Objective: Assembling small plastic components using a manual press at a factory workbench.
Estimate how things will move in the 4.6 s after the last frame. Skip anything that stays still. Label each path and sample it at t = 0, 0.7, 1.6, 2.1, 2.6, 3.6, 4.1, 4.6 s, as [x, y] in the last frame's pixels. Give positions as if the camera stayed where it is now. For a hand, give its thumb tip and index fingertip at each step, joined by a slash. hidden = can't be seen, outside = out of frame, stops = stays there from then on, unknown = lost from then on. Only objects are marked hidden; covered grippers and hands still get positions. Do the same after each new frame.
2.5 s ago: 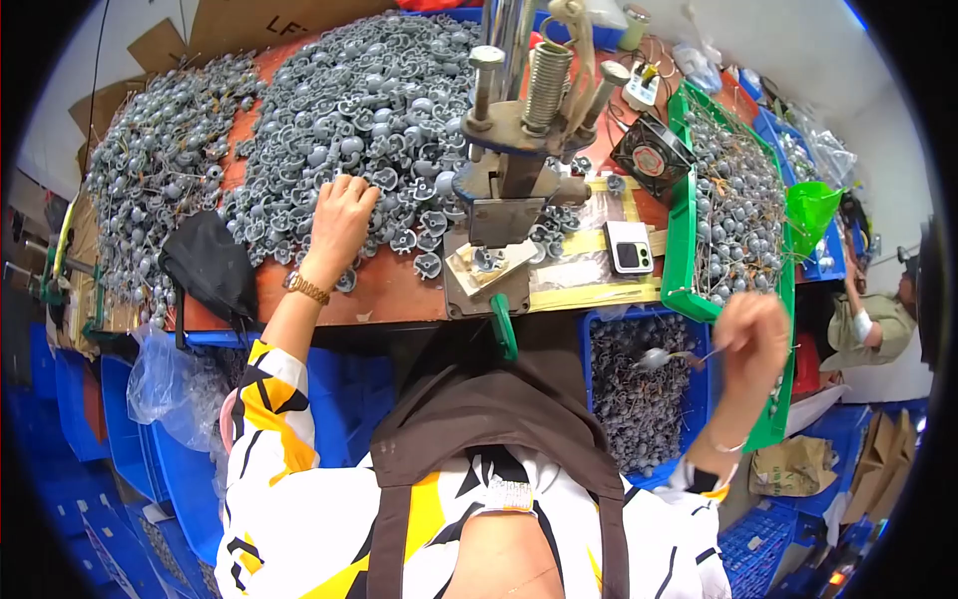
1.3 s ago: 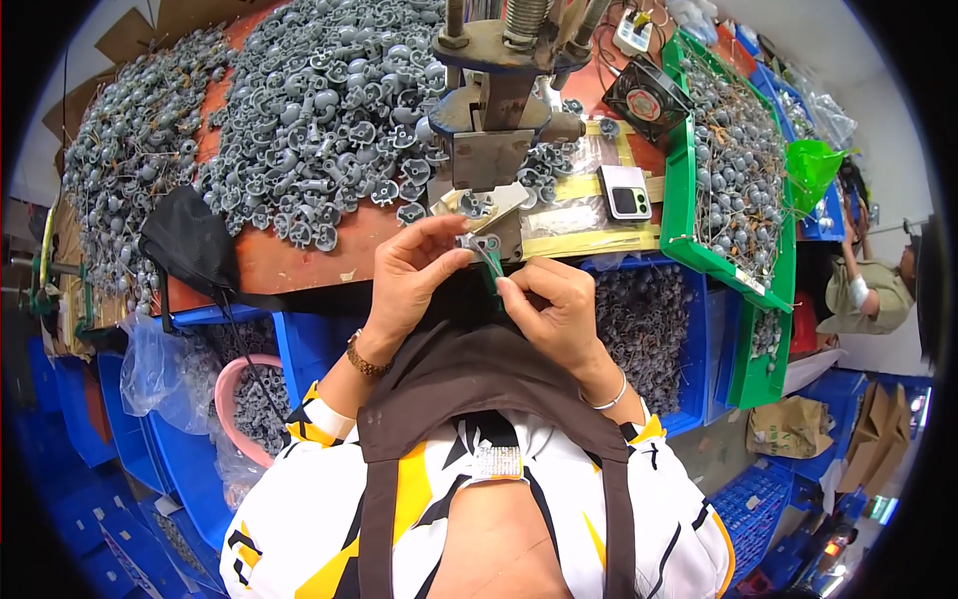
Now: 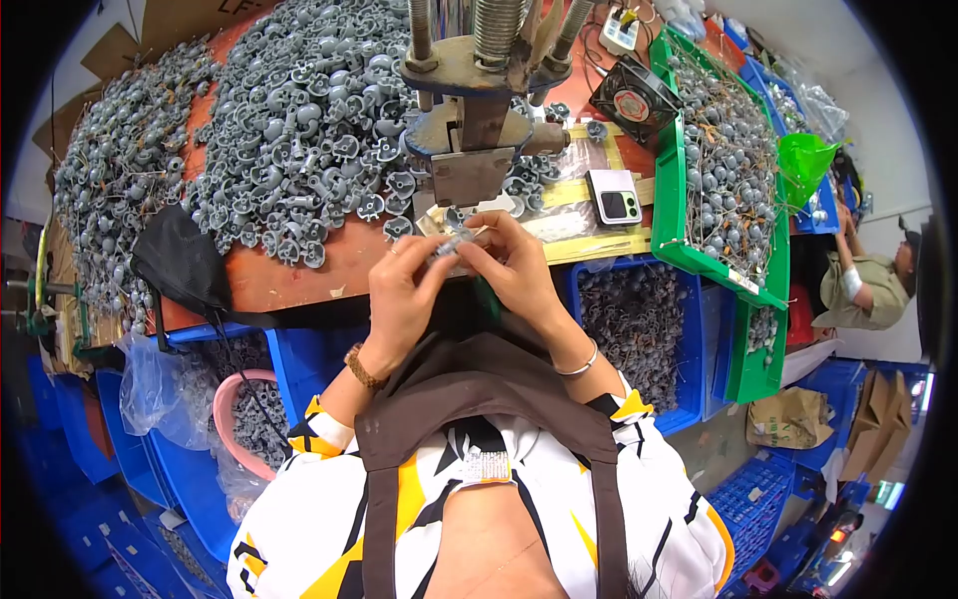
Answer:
press lever with red ball knob: hidden hidden [671, 260] [660, 58] [613, 51] [518, 48] stops
gray plastic half shell: [454, 243] [463, 221] [461, 223] [452, 223] [458, 222] hidden hidden hidden
left hand: [448, 258]/[444, 239] [450, 230]/[450, 212] [452, 230]/[449, 217] [425, 238]/[430, 221] [418, 253]/[435, 226] [377, 173]/[383, 148] [333, 178]/[336, 160] [336, 205]/[314, 184]
right hand: [464, 248]/[469, 243] [557, 125]/[548, 132] [610, 194]/[594, 224] [592, 167]/[583, 158] [477, 250]/[487, 253] [726, 391]/[760, 394] [856, 293]/[879, 290] [648, 428]/[644, 432]

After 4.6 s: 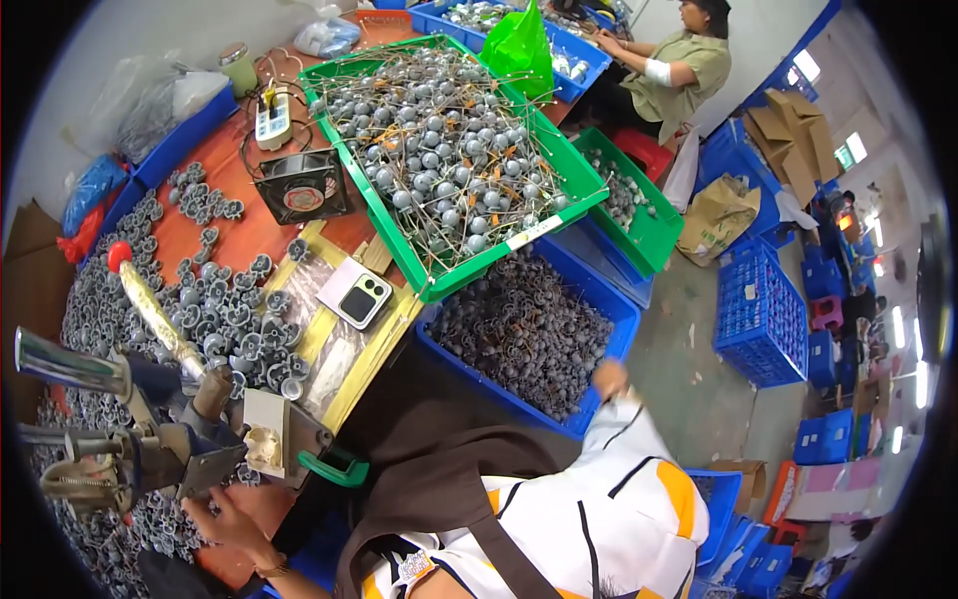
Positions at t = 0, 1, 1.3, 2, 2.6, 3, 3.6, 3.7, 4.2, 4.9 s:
wire stem with gray ball: hidden hidden [572, 35] [487, 94] hidden hidden [414, 451] [402, 462] [313, 485] [312, 500]
gray plastic half shell: hidden hidden hidden hidden hidden hidden hidden hidden [298, 464] [323, 481]
left hand: [207, 483]/[184, 482] [274, 445]/[265, 435] [275, 447]/[267, 433] [272, 445]/[263, 427] [255, 486]/[230, 480] [214, 441]/[209, 433] [189, 449]/[180, 437] [198, 465]/[189, 452] [294, 490]/[275, 473] [322, 509]/[308, 494]
right hand: [605, 369]/[604, 374] [504, 127]/[510, 128] [528, 25]/[517, 41] [484, 77]/[478, 95] [558, 51]/[544, 45] [530, 120]/[512, 144] [408, 459]/[409, 458] [394, 470]/[394, 470] [336, 485]/[353, 485] [328, 500]/[344, 503]

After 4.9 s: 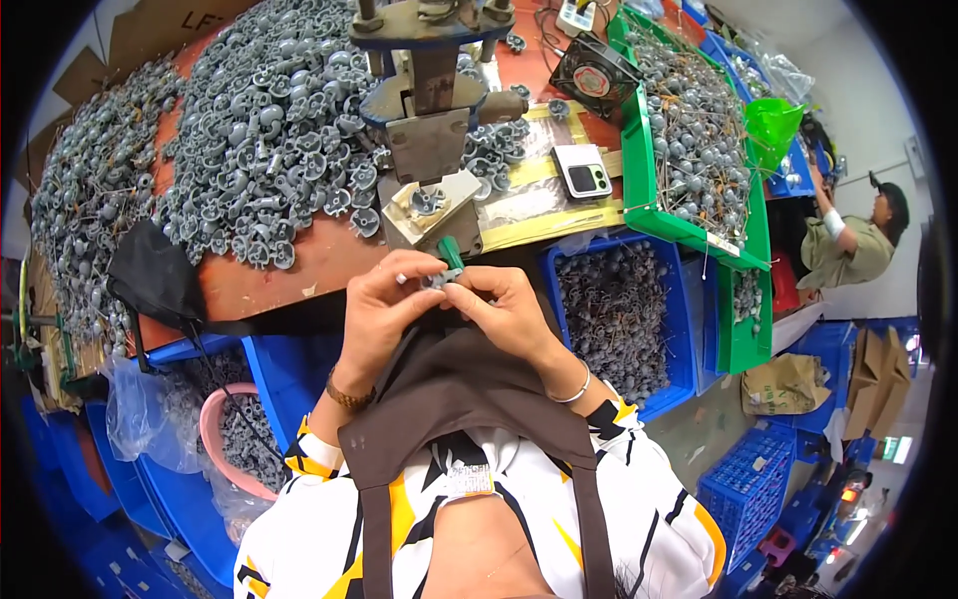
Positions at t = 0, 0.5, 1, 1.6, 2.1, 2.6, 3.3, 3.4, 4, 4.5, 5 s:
press lever with red ball knob: [488, 69] [488, 69] [488, 69] [492, 64] [550, 263] [487, 58] stops
wire stem with gray ball: [434, 280] [469, 252] [427, 220] [436, 220] [434, 221] [433, 220] hidden hidden hidden hidden hidden
gray plastic half shell: [442, 279] [476, 251] [418, 208] [429, 198] [420, 209] [419, 205] hidden hidden hidden hidden hidden
wire stem with gray ball: hidden hidden hidden hidden hidden hidden hidden hidden [792, 151] [557, 298] [559, 269]
gray plastic half shell: hidden hidden hidden hidden hidden hidden hidden hidden hidden [353, 208] [422, 199]
left hand: [440, 294]/[443, 269] [345, 242]/[334, 218] [411, 221]/[406, 204] [417, 217]/[417, 199] [418, 219]/[416, 195] outside [405, 592]/[430, 571] [426, 547]/[447, 527] [382, 164]/[374, 149] [371, 200]/[365, 184] [432, 205]/[414, 182]
right hand: [449, 292]/[454, 308] [481, 238]/[481, 235] [438, 224]/[448, 222] [501, 23]/[490, 25] [509, 309]/[548, 262] [445, 236]/[461, 231] [728, 247]/[727, 254] [725, 230]/[727, 236] [800, 147]/[796, 125] [570, 271]/[563, 282] [553, 286]/[542, 278]

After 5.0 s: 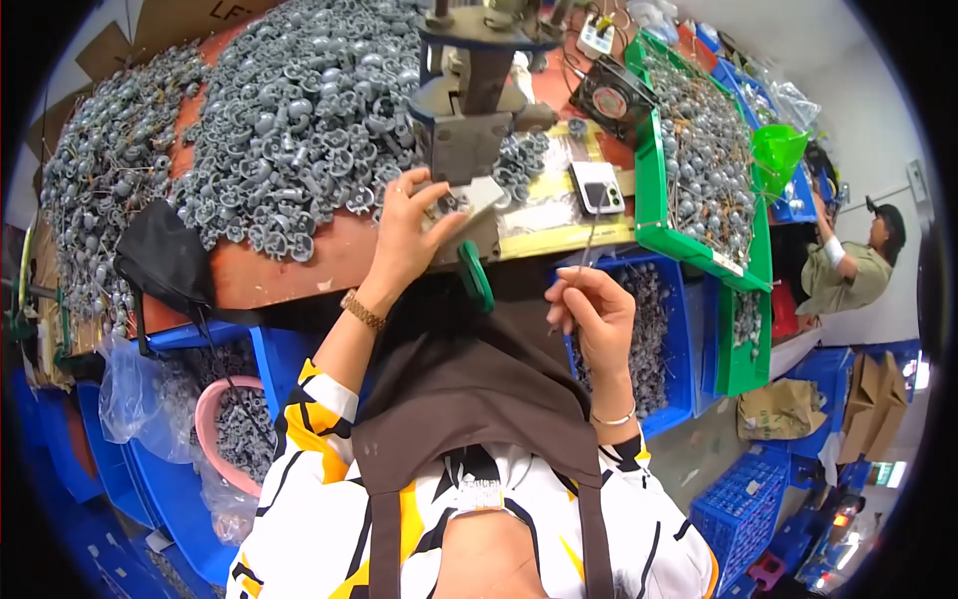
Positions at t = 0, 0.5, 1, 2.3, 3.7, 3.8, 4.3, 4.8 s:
press lever with red ball knob: [522, 75] [522, 75] [522, 75] [522, 75] [522, 75] [522, 75] [526, 78] [616, 238]
wire stem with gray ball: [576, 277] [555, 283] [510, 296] [484, 307] [452, 223] [451, 224] [477, 236] [479, 231]
gray plastic half shell: hidden hidden [336, 185] [475, 279] [443, 210] [447, 207] stops
left hand: [454, 210]/[439, 186] [385, 140]/[384, 142] [333, 178]/[355, 187] [457, 293]/[466, 281] [436, 226]/[429, 216] [438, 219]/[432, 206] [436, 219]/[439, 207] [440, 224]/[442, 209]
right hand: [569, 293]/[560, 285] [562, 293]/[553, 302] [509, 300]/[504, 308] [493, 270]/[487, 277] [459, 229]/[466, 227] [457, 232]/[467, 223] [525, 14]/[515, 4] [577, 234]/[612, 207]

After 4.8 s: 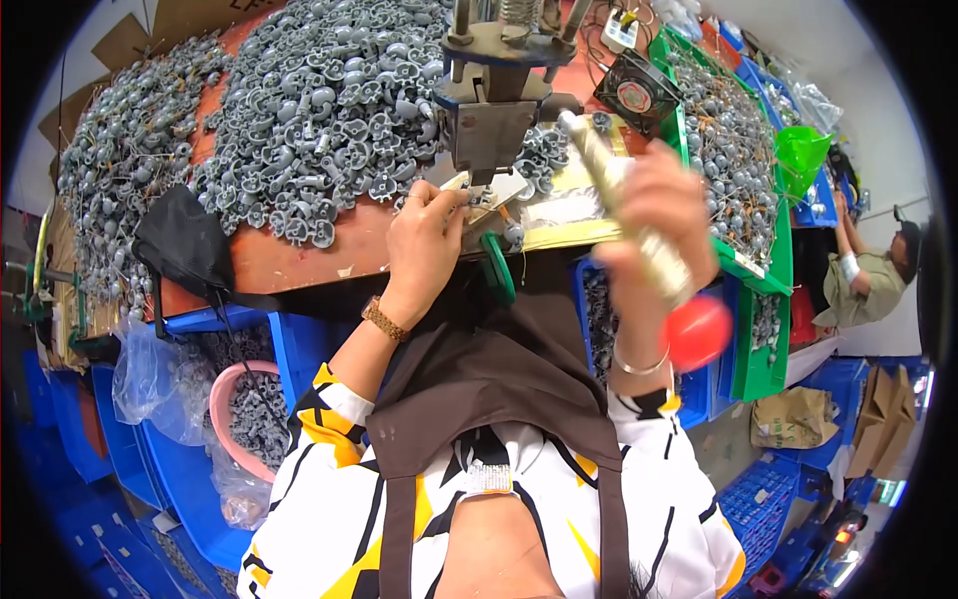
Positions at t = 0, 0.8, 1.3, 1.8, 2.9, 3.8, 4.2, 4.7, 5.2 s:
press lever with red ball knob: [641, 228] [554, 69] stops
wire stem with gray ball: [501, 222] [590, 257] hidden hidden hidden hidden hidden hidden hidden
gray plastic half shell: [479, 196] [598, 251] hidden hidden hidden hidden hidden hidden hidden
gray plastic half shell: [476, 195] [592, 248] hidden hidden hidden hidden hidden hidden hidden
wire stem with gray ball: hidden hidden hidden hidden [605, 278] [515, 266] [528, 270] [523, 277] [507, 265]
gray plastic half shell: hidden hidden hidden [349, 123] [476, 189] stops
gray plastic half shell: hidden hidden hidden hidden hidden [462, 234] [472, 244] [480, 252] [500, 259]
left hand: [463, 214]/[465, 198] [409, 126]/[415, 117] [375, 113]/[379, 102] [337, 115]/[347, 109] [468, 206]/[464, 183] [450, 230]/[466, 210] [457, 236]/[479, 217] [465, 240]/[492, 230] [483, 262]/[500, 249]
right hand: [601, 224]/[636, 199] [618, 268]/[625, 270] [744, 196]/[742, 200] [712, 133]/[717, 140] [633, 250]/[623, 245] [527, 276]/[528, 295] [530, 265]/[541, 292] [527, 269]/[539, 294] [490, 284]/[497, 279]

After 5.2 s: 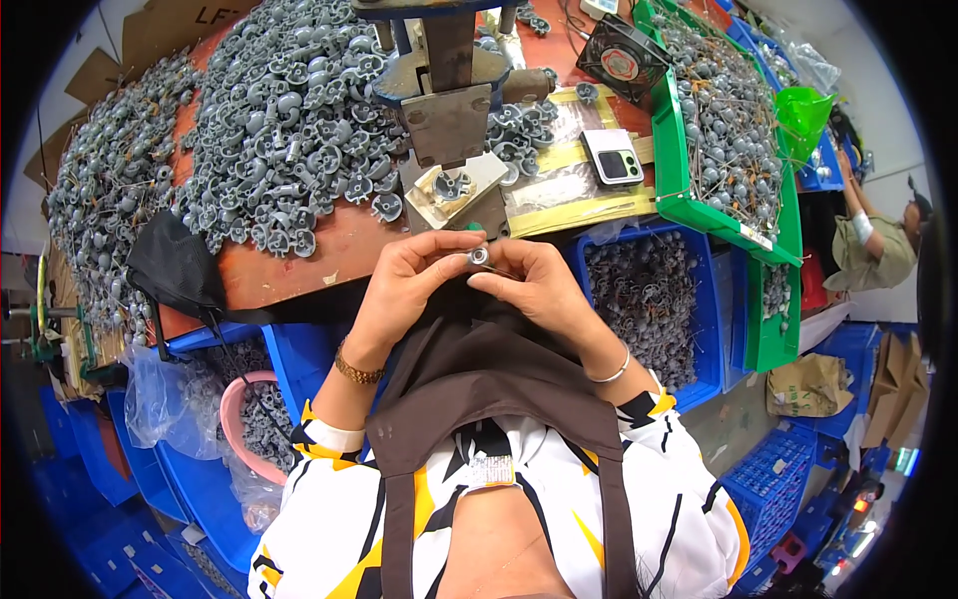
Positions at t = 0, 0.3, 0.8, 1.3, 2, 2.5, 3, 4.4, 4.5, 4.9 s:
press lever with red ball knob: [510, 48] [510, 48] [510, 48] [510, 48] [678, 126] hidden hidden hidden hidden hidden
wire stem with gray ball: [488, 262] [495, 249] [458, 223] [457, 205] [481, 220] [471, 213] [568, 266] hidden hidden hidden
gray plastic half shell: [451, 186] [451, 186] [451, 186] [451, 186] [451, 186] [451, 186] [576, 252] hidden hidden hidden
gray plastic half shell: [479, 256] [516, 245] [455, 218] [445, 189] [450, 189] [442, 192] [569, 252] hidden hidden hidden
gray plastic half shell: hidden hidden hidden hidden hidden hidden hidden [311, 236] [309, 245] [445, 183]
left hand: [465, 258]/[483, 242] [410, 245]/[426, 207] [450, 241]/[444, 219] [435, 202]/[430, 183] [436, 207]/[434, 193] [343, 237]/[317, 218] [319, 213]/[282, 195] [330, 218]/[322, 229] [339, 222]/[331, 221] [454, 199]/[434, 174]
right hand: [476, 280]/[483, 274] [502, 247]/[505, 242] [457, 226]/[459, 214] [465, 213]/[476, 212] [585, 119]/[576, 101] [510, 172]/[528, 159] [611, 236]/[611, 239] [821, 95]/[822, 85] [828, 124]/[819, 105] [640, 257]/[626, 251]

